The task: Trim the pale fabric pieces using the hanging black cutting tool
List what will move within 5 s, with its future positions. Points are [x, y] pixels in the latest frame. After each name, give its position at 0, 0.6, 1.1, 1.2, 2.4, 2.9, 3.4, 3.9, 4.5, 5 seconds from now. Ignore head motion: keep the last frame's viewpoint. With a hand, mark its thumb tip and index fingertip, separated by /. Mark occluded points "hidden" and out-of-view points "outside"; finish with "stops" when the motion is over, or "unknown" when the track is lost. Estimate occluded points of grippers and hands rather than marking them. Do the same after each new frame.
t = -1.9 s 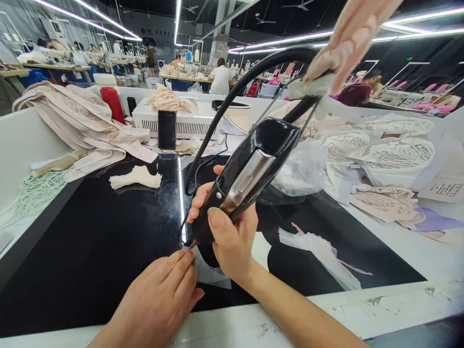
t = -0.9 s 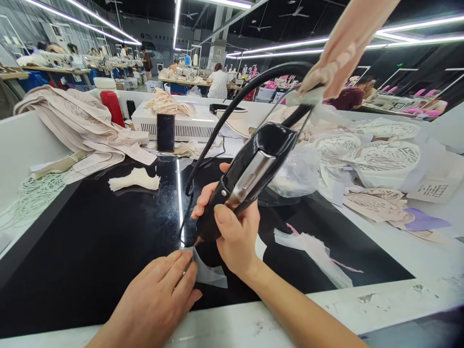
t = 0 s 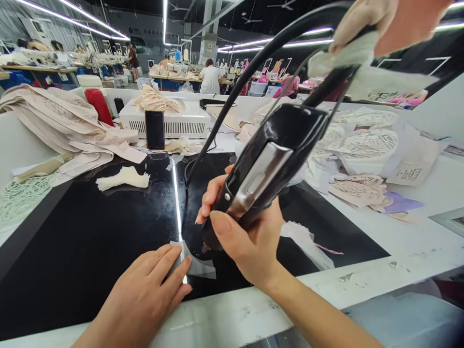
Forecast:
black electric cutting tool: [264, 172] [313, 203] [313, 208] [313, 207] [314, 200] [315, 199] [306, 202] [307, 214] [227, 193] [177, 189]
sheer Y-shaped fabric piece: [188, 261] [188, 263] [182, 257] [182, 257] [204, 269] [208, 272] [207, 273] [203, 271] [174, 261] [166, 269]
left hand: [190, 283]/[191, 259] [188, 286]/[191, 263] [207, 290]/[206, 267] [207, 292]/[207, 269] [201, 272]/[207, 266] [203, 274]/[207, 277] [202, 279]/[212, 277] [203, 279]/[212, 275] [138, 281]/[146, 260] [144, 281]/[149, 273]
right hand: [199, 206]/[237, 190] [256, 256]/[257, 202] [252, 256]/[260, 207] [248, 259]/[260, 210] [255, 244]/[265, 201] [252, 244]/[259, 201] [233, 235]/[258, 205] [252, 247]/[257, 209] [181, 228]/[201, 195] [123, 230]/[157, 197]

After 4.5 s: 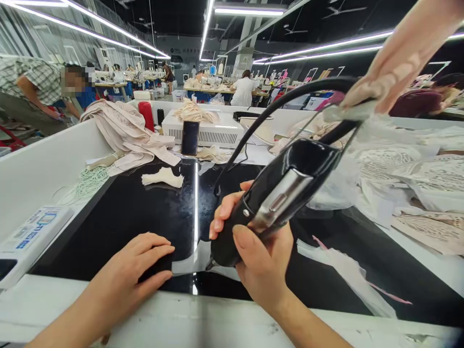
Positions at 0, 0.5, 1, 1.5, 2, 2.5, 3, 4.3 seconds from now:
black electric cutting tool: [276, 199] [230, 189] [231, 191] [224, 191] [220, 189] [221, 189] [214, 196] [270, 183]
sheer Y-shaped fabric piece: [202, 260] [192, 266] [192, 265] [189, 263] [188, 262] [188, 262] [186, 264] [206, 264]
left hand: [169, 269]/[176, 252] [172, 271]/[178, 265] [170, 263]/[175, 263] [168, 266]/[176, 266] [167, 274]/[177, 269] [162, 271]/[174, 267] [162, 268]/[176, 258] [183, 287]/[209, 247]
right hand: [233, 221]/[246, 199] [185, 215]/[206, 195] [181, 216]/[206, 192] [176, 217]/[203, 196] [172, 214]/[199, 198] [176, 213]/[200, 192] [169, 217]/[193, 196] [211, 204]/[238, 195]

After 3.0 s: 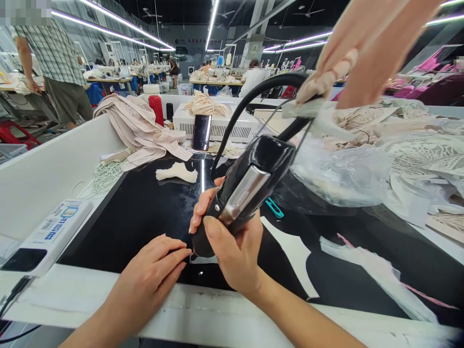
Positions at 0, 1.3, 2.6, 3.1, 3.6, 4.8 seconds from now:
black electric cutting tool: [244, 191] [314, 178] [293, 198] [331, 179] [311, 172] [309, 187]
sheer Y-shaped fabric piece: [204, 259] [225, 260] [208, 268] [215, 236] [216, 242] [212, 252]
left hand: [180, 263]/[193, 253] [202, 282]/[227, 243] [206, 284]/[228, 247] [186, 230]/[187, 238] [212, 241]/[219, 231] [219, 271]/[227, 238]
right hand: [197, 213]/[219, 192] [244, 200]/[269, 191] [232, 223]/[245, 194] [273, 197]/[287, 175] [254, 186]/[277, 177] [249, 200]/[271, 189]

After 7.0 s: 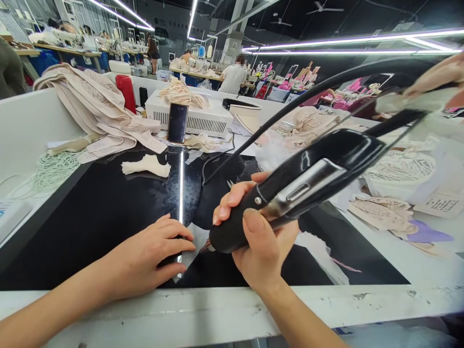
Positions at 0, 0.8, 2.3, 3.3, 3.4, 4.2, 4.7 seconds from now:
black electric cutting tool: [301, 188] [283, 204] [324, 187] [325, 165] stops
sheer Y-shaped fabric piece: [195, 241] [188, 249] [196, 247] [190, 244] [186, 247] [156, 176] [151, 162]
left hand: [183, 263]/[199, 254] [181, 279]/[197, 256] [184, 271]/[208, 251] [181, 232]/[185, 236] [182, 231]/[185, 233] [156, 175]/[154, 166] unknown
right hand: [241, 205]/[255, 180] [221, 228]/[237, 195] [262, 194]/[282, 178] [248, 227]/[253, 219] [206, 234]/[194, 218] [171, 175]/[166, 179] [157, 162]/[161, 155]

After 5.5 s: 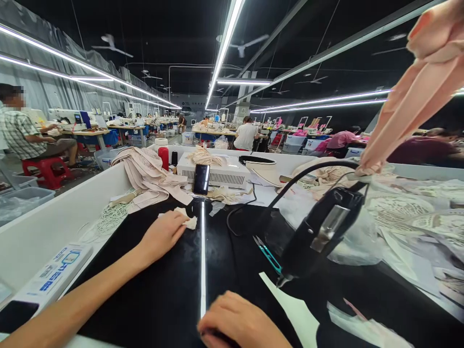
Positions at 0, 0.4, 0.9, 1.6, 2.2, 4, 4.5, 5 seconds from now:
sheer Y-shaped fabric piece: hidden hidden [300, 323] [298, 321] [299, 319] outside outside [203, 322]
left hand: [185, 224]/[190, 223] [265, 337]/[265, 333] outside [280, 343]/[288, 347] outside [281, 327]/[276, 345] [240, 321]/[230, 319] [205, 292]/[195, 296]

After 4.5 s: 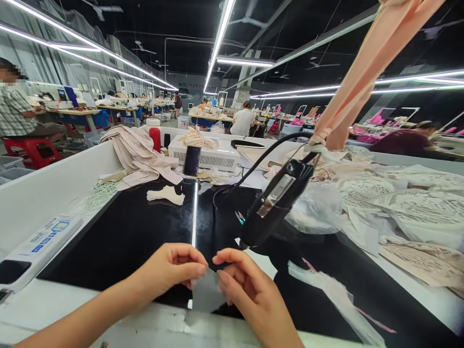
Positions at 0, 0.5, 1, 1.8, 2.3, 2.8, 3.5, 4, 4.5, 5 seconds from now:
sheer Y-shaped fabric piece: [208, 290] [183, 272] [178, 268] hidden hidden [188, 253] [187, 263] stops
bundle of sheer white fabric strips: [336, 294] [336, 294] [336, 294] [336, 294] [336, 294] [333, 282] [345, 281] [368, 290] [386, 295] [414, 317]
left hand: [213, 269]/[207, 271] [186, 251]/[179, 256] [179, 246]/[173, 250] unknown
right hand: [219, 268]/[214, 261] [205, 265]/[204, 271] [200, 272]/[199, 277] [292, 303]/[281, 297] [304, 287]/[294, 288] [306, 278]/[299, 284] [311, 277]/[298, 280] [316, 280]/[301, 282] [317, 280]/[300, 283] [328, 278]/[321, 281]

